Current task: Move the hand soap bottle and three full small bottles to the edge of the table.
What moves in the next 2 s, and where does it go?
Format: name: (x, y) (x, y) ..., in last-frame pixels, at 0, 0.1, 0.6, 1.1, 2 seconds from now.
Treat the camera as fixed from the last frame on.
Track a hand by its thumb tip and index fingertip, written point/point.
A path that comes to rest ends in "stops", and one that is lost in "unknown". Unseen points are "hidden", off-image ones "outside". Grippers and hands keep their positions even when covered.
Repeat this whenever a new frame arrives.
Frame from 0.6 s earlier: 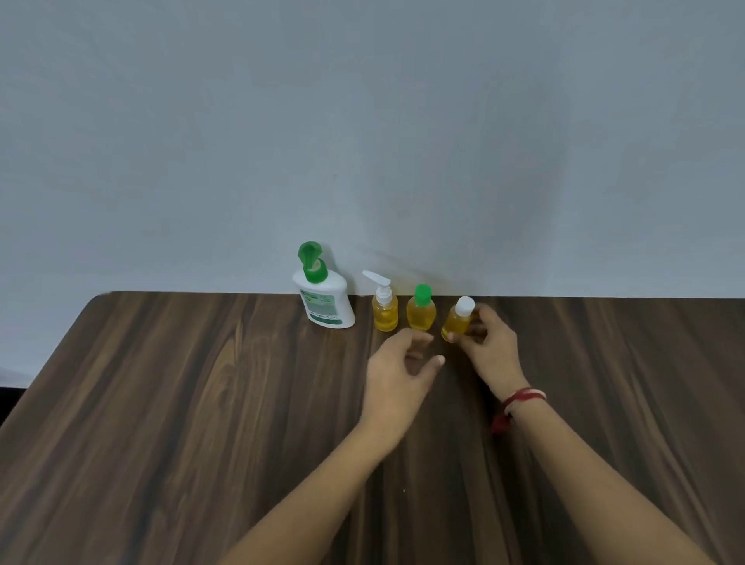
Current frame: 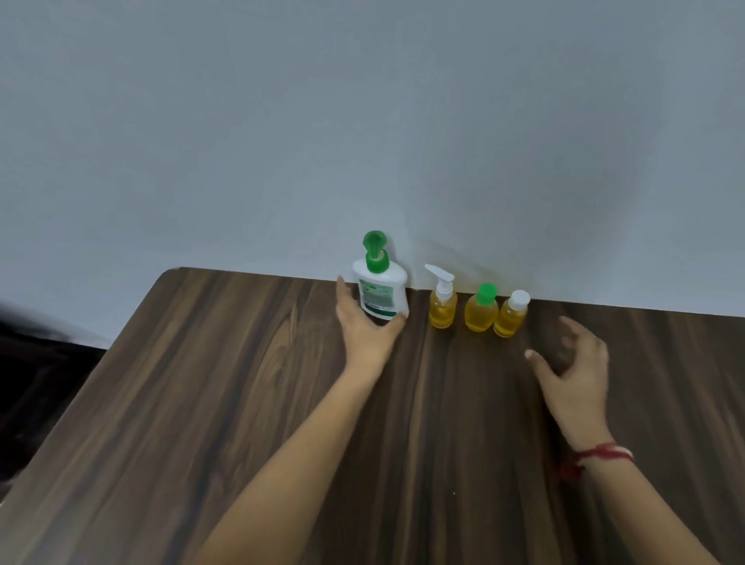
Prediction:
left hand: (407, 316)/(340, 279) (414, 311)/(345, 276) (399, 313)/(378, 285) (384, 310)/(389, 281) (416, 312)/(384, 287)
right hand: (530, 351)/(563, 316) (538, 361)/(567, 328) (531, 371)/(539, 345) (510, 348)/(534, 298) (480, 327)/(490, 301)

